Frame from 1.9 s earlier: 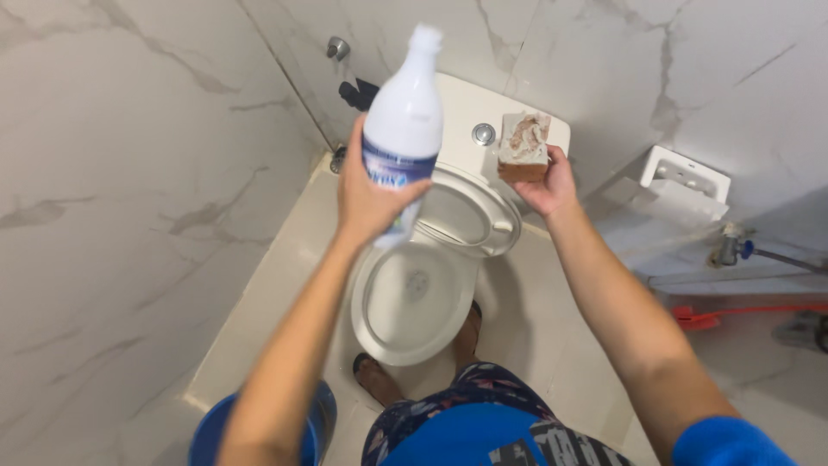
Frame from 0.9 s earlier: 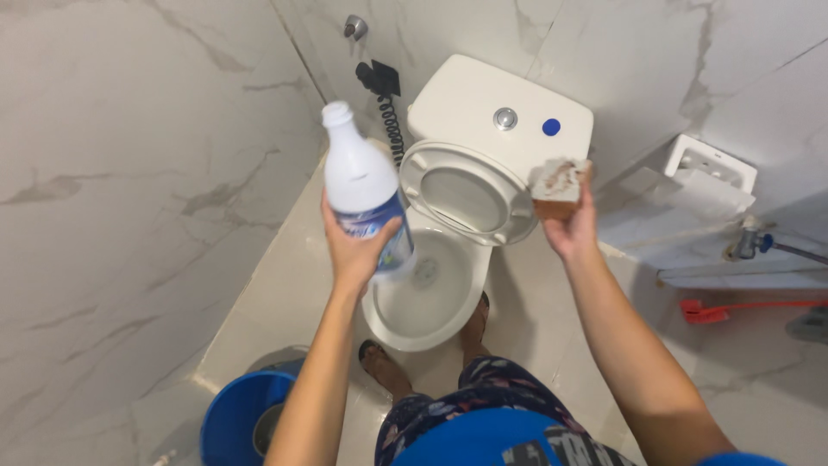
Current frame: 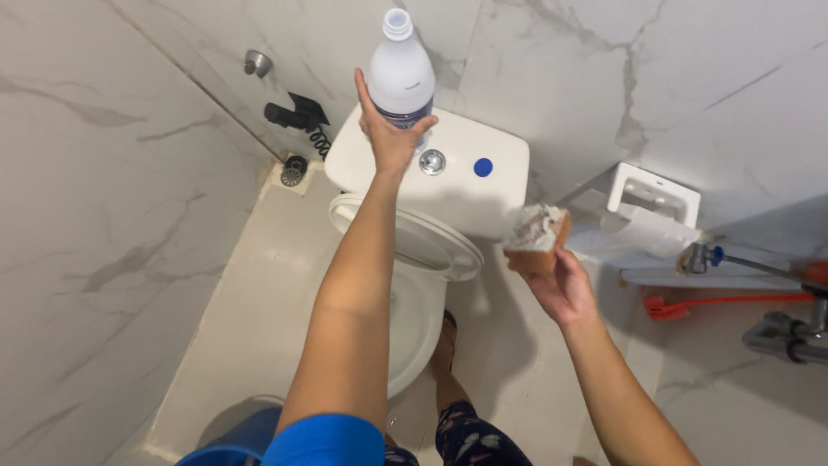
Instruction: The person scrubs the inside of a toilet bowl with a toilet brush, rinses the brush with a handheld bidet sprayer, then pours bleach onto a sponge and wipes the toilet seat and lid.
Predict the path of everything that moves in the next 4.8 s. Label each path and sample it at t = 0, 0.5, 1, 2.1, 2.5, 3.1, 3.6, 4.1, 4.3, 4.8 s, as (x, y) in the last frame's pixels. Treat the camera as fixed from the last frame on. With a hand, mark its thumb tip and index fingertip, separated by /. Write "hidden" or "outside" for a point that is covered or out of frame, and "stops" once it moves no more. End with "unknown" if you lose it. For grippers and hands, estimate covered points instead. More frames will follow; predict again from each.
white Zonrox bleach bottle: (401, 80) (434, 75) stops
orange and white sponge: (537, 238) (470, 225) (371, 321) (358, 218) (328, 291) (415, 330) (419, 333) (350, 325) (328, 322) (383, 222)
left hand: (439, 121)/(357, 69) (358, 197)/(351, 178) (291, 289)/(296, 273) (309, 314)/(311, 300) (311, 311)/(315, 298) (333, 316)/(338, 302) (329, 330)/(334, 316) (337, 330)/(334, 316) (347, 321)/(349, 306) (345, 269)/(346, 253)
right hand: (557, 247)/(537, 228) (487, 229)/(468, 218) (378, 326)/(377, 300) (363, 232)/(357, 221) (336, 303)/(336, 294) (407, 334)/(409, 332) (414, 333)/(418, 347) (332, 354)/(331, 340) (328, 331)/(322, 317) (394, 234)/(379, 220)

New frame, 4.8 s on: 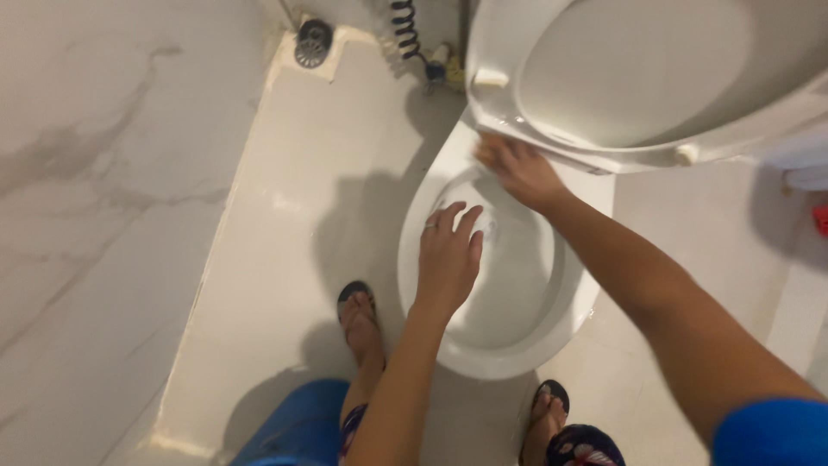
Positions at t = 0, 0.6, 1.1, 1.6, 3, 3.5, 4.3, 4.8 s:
orange and white sponge: (492, 150) (526, 189) (497, 199) (565, 177) (751, 123) (598, 93) outside (821, 53)
left hand: (480, 235)/(479, 207) (549, 102)/(573, 47) (609, 5)/(586, 24) unknown
right hand: (510, 169)/(486, 148) (528, 201)/(523, 181) (503, 203)/(501, 185) (550, 182)/(549, 165) (727, 110)/(730, 100) (646, 93)/(644, 88) outside (816, 49)/outside

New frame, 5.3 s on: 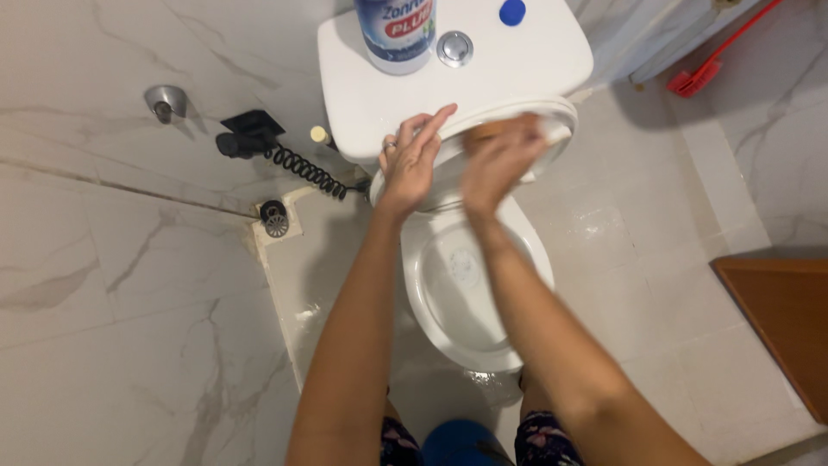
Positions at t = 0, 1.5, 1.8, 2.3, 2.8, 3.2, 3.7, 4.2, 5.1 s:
orange and white sponge: (501, 131) (472, 148) (509, 135) (539, 137) (495, 138) (432, 182) (546, 136) (548, 107) (567, 129)
left hand: (434, 141)/(453, 114) (435, 137)/(452, 111) (433, 139)/(453, 114) (429, 141)/(447, 117) (426, 141)/(446, 117) (428, 144)/(449, 115) (434, 147)/(452, 117) (428, 146)/(447, 119) (504, 146)/(538, 109)
right hand: (523, 127)/(522, 128) (485, 144)/(501, 131) (524, 129)/(524, 131) (560, 120)/(557, 124) (499, 137)/(508, 127) (408, 176)/(419, 162) (560, 121)/(562, 124) (557, 107)/(551, 97) (579, 122)/(572, 106)

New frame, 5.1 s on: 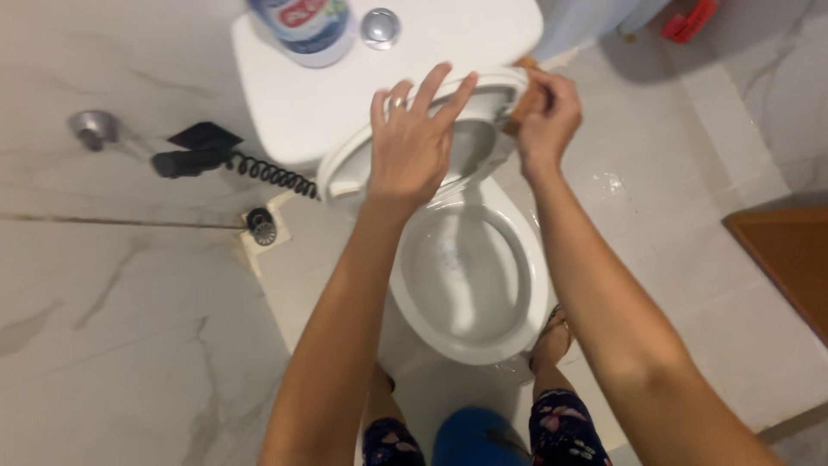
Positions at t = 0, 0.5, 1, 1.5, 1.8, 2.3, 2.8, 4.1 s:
orange and white sponge: (524, 95) (512, 159) (505, 172) (496, 85) (434, 100) (474, 80) (399, 109) (411, 213)
left hand: (442, 125)/(472, 79) (471, 92)/(486, 83) (476, 78)/(492, 65) (424, 103)/(424, 80) (368, 153)/(362, 124) (357, 154)/(353, 127) (358, 155)/(355, 135) (360, 292)/(355, 276)
right hand: (536, 85)/(526, 68) (520, 142)/(511, 135) (519, 159)/(511, 152) (510, 84)/(501, 57) (461, 119)/(442, 91) (493, 101)/(479, 71) (418, 129)/(412, 118) (404, 238)/(402, 228)

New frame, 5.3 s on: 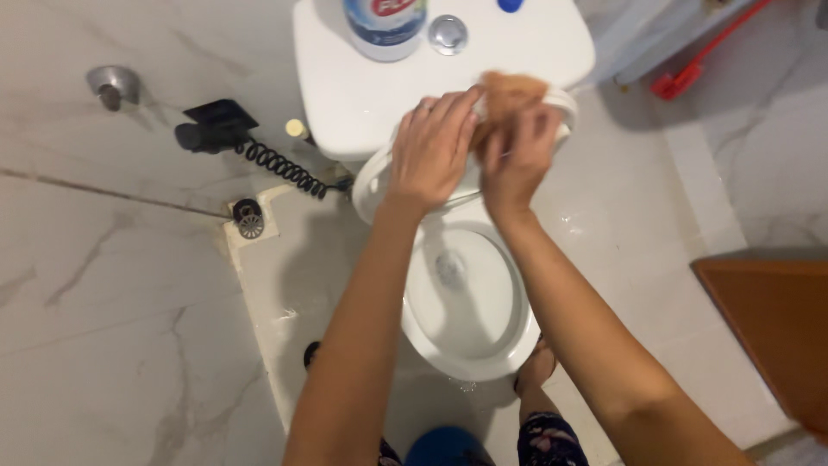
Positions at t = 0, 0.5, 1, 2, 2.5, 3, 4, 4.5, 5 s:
orange and white sponge: (510, 101) (564, 114) (493, 126) (510, 139) (541, 146) (552, 144) (529, 194) (505, 199) (503, 190)
left hand: (472, 123)/(478, 91) (490, 115)/(510, 92) (481, 113)/(503, 90) (476, 118)/(507, 90) (478, 117)/(506, 92) (479, 116)/(509, 90) (472, 114)/(502, 89) (472, 111)/(498, 89) (469, 117)/(497, 95)
right hand: (512, 130)/(524, 103) (567, 125)/(579, 110) (498, 130)/(505, 123) (521, 140)/(530, 121) (554, 149)/(556, 135) (560, 144)/(555, 142) (541, 186)/(536, 182) (523, 185)/(521, 183) (525, 178)/(518, 183)

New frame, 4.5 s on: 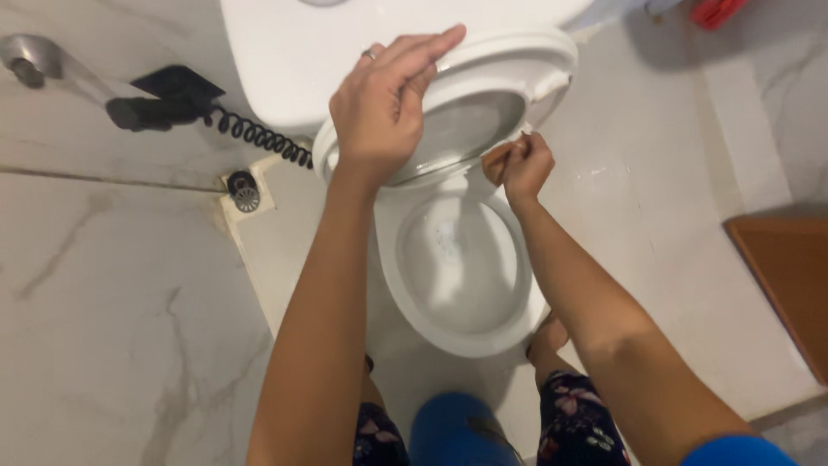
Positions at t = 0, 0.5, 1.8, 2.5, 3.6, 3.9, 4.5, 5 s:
orange and white sponge: (503, 158) (502, 147) (421, 203) (393, 214) (373, 155) (376, 155) (467, 87) (448, 95)
left hand: (427, 60)/(457, 27) (425, 69)/(457, 35) (428, 67)/(440, 48) (409, 90)/(428, 60) (380, 102)/(401, 67) (379, 101)/(402, 62) (369, 99)/(391, 63) (368, 102)/(391, 62)
right hand: (524, 140)/(522, 138) (528, 131)/(520, 138) (431, 188)/(424, 189) (397, 204)/(394, 206) (364, 175)/(363, 157) (365, 173)/(359, 157) (481, 75)/(495, 70) (450, 95)/(477, 81)

